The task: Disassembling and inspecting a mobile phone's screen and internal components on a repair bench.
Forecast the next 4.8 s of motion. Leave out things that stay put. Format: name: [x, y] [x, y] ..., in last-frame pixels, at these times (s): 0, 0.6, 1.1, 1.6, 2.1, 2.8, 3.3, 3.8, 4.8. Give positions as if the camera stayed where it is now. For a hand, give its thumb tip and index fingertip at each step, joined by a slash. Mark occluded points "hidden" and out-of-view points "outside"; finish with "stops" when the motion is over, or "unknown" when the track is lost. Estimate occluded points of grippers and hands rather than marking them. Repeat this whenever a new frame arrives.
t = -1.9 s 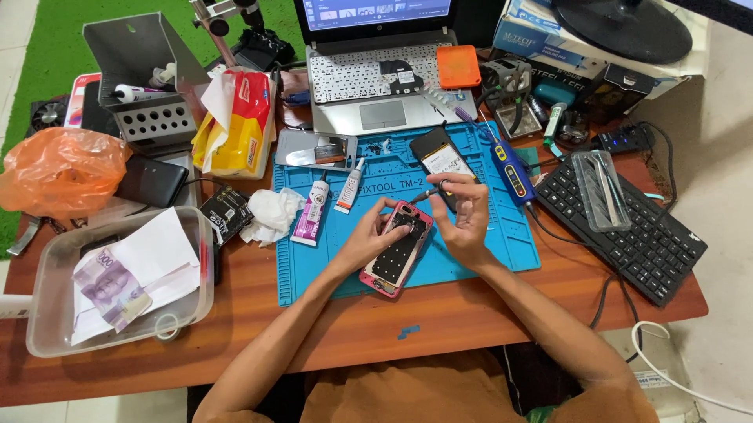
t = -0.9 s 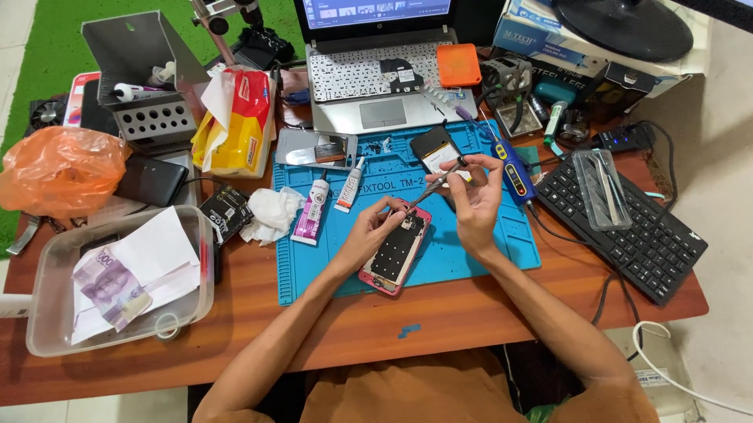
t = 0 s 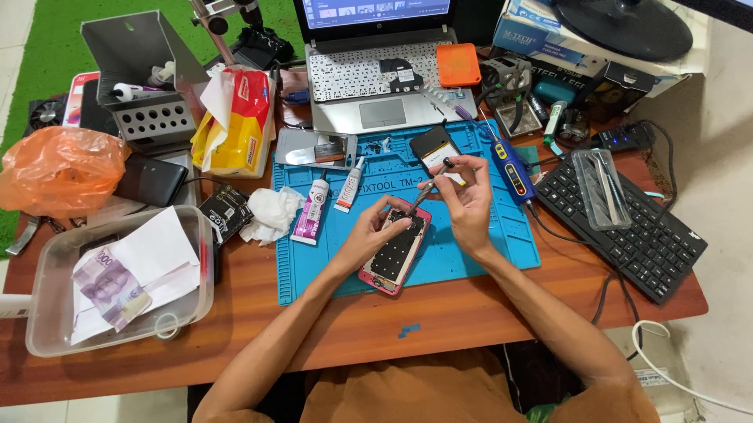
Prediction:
small precision screwdriver: [431, 188] [429, 193] [427, 201] [424, 199] [425, 203] [423, 198] [424, 201] [422, 200] [420, 194]
left hand: [412, 225]/[411, 210] [408, 234]/[405, 195] [408, 234]/[408, 199] [407, 238]/[409, 200] [403, 241]/[413, 201] [401, 240]/[413, 200] [402, 240]/[413, 200] [402, 239]/[412, 200] [402, 232]/[409, 191]
right hand: [439, 178]/[453, 159] [432, 195]/[450, 186] [424, 201]/[440, 198] [430, 201]/[438, 194] [418, 206]/[439, 199] [430, 199]/[442, 193] [427, 198]/[442, 195] [426, 198]/[442, 196] [422, 198]/[437, 190]

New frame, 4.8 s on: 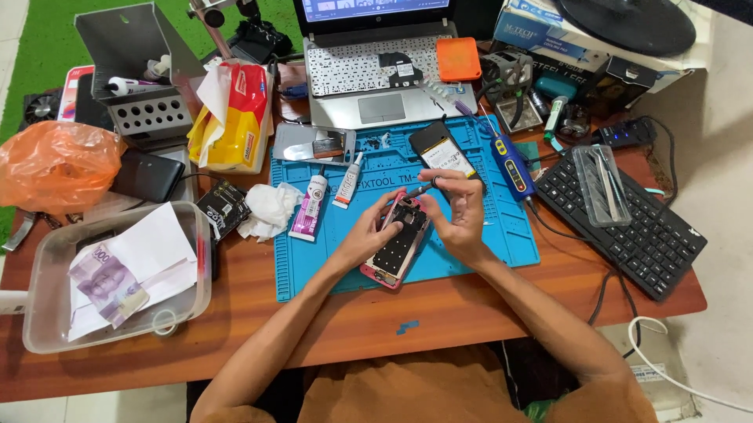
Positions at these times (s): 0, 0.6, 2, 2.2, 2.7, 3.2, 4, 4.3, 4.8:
small precision screwdriver: [419, 190] [431, 181] [427, 185] [427, 186] [433, 185] [420, 193] stops
left hand: [401, 228]/[408, 187] [397, 216]/[393, 177] [405, 212]/[403, 209] [402, 209]/[403, 208] [393, 213]/[393, 182] [396, 216]/[388, 175] stops
right hand: [422, 195]/[436, 186] [445, 178]/[463, 167] [436, 176]/[451, 158] [436, 178]/[450, 159] [445, 180]/[457, 170] [428, 193]/[441, 180] [421, 197]/[433, 192] [419, 199]/[432, 196] [423, 192]/[441, 188]

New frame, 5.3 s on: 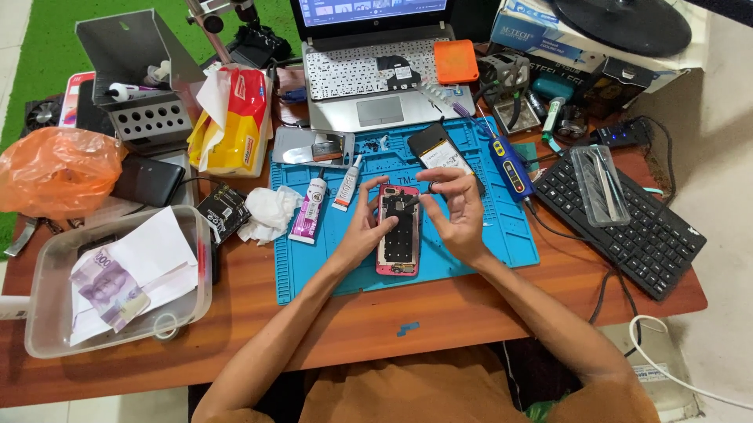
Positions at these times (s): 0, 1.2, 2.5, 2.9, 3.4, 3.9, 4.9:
small precision screwdriver: [420, 196] [419, 194] [432, 182] [432, 182] [427, 187] [426, 187] [422, 191]
left hand: [398, 220]/[387, 175] [399, 221]/[389, 178] [405, 216]/[405, 197] [403, 213]/[406, 213] [402, 211]/[410, 217] [403, 213]/[409, 212] [406, 228]/[402, 196]
right hand: [419, 195]/[435, 190] [420, 195]/[434, 187] [442, 177]/[457, 162] [444, 174]/[459, 158] [437, 178]/[450, 160] [430, 182]/[445, 164] [420, 199]/[441, 180]

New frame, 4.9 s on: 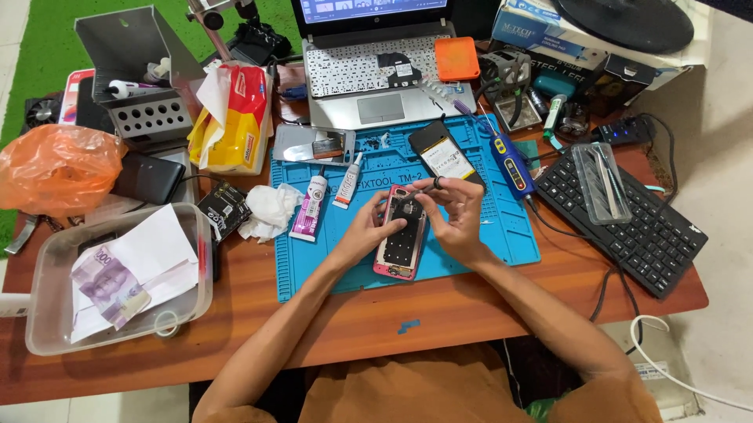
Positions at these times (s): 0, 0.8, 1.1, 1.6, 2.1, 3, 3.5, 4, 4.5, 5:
right hand: [421, 198]/[443, 178] [417, 200]/[438, 180] [411, 204]/[433, 191] [420, 196]/[437, 192] [416, 199]/[434, 190] [415, 201]/[432, 197] [416, 202]/[431, 194] stops

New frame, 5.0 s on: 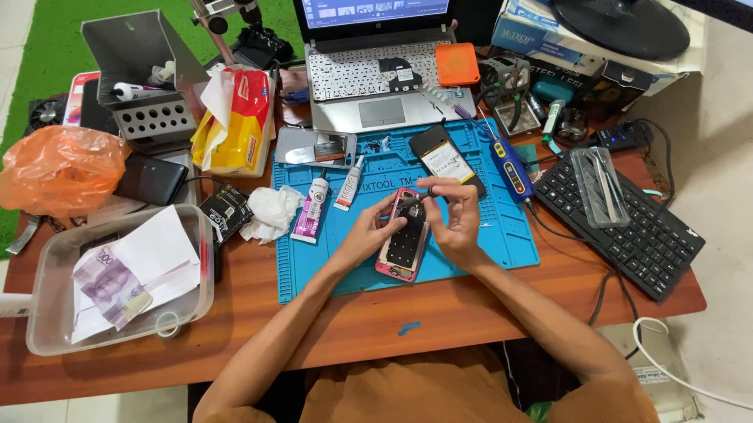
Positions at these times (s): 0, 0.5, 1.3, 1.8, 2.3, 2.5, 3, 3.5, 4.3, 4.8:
small precision screwdriver: [420, 197] [421, 196] [421, 194] [423, 193] [425, 190] [430, 187] [433, 184] [439, 182] [433, 185] [431, 187]
left hand: [405, 221]/[402, 187] [407, 220]/[404, 187] [407, 220]/[406, 187] [409, 217]/[407, 178] [408, 218]/[403, 176] [407, 217]/[406, 180] [407, 211]/[406, 211] [406, 210]/[408, 211] [410, 211]/[410, 219] [408, 213]/[414, 212]
right hand: [422, 199]/[432, 193] [424, 198]/[435, 191] [427, 195]/[433, 187] [424, 197]/[434, 186] [429, 193]/[443, 180] [437, 187]/[453, 174] [446, 177]/[462, 162] [452, 170]/[468, 154] [442, 174]/[457, 156] [439, 175]/[454, 156]

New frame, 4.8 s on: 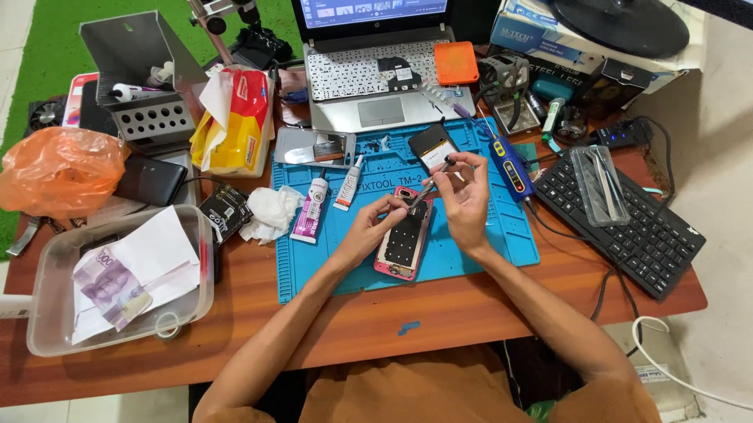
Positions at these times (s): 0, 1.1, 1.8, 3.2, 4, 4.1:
pink phone with back cover removed: [404, 234] [389, 217] [388, 197] [393, 203] [394, 201] [398, 199]
left hand: [407, 212]/[413, 211] [379, 201]/[378, 182] [366, 187]/[362, 169] [373, 192]/[371, 170] [350, 184]/[388, 174] [356, 185]/[383, 171]
right hand: [437, 174]/[453, 155] [425, 183]/[420, 173] [417, 200]/[413, 185] [413, 189]/[410, 179] [420, 196]/[409, 188] [421, 197]/[411, 188]

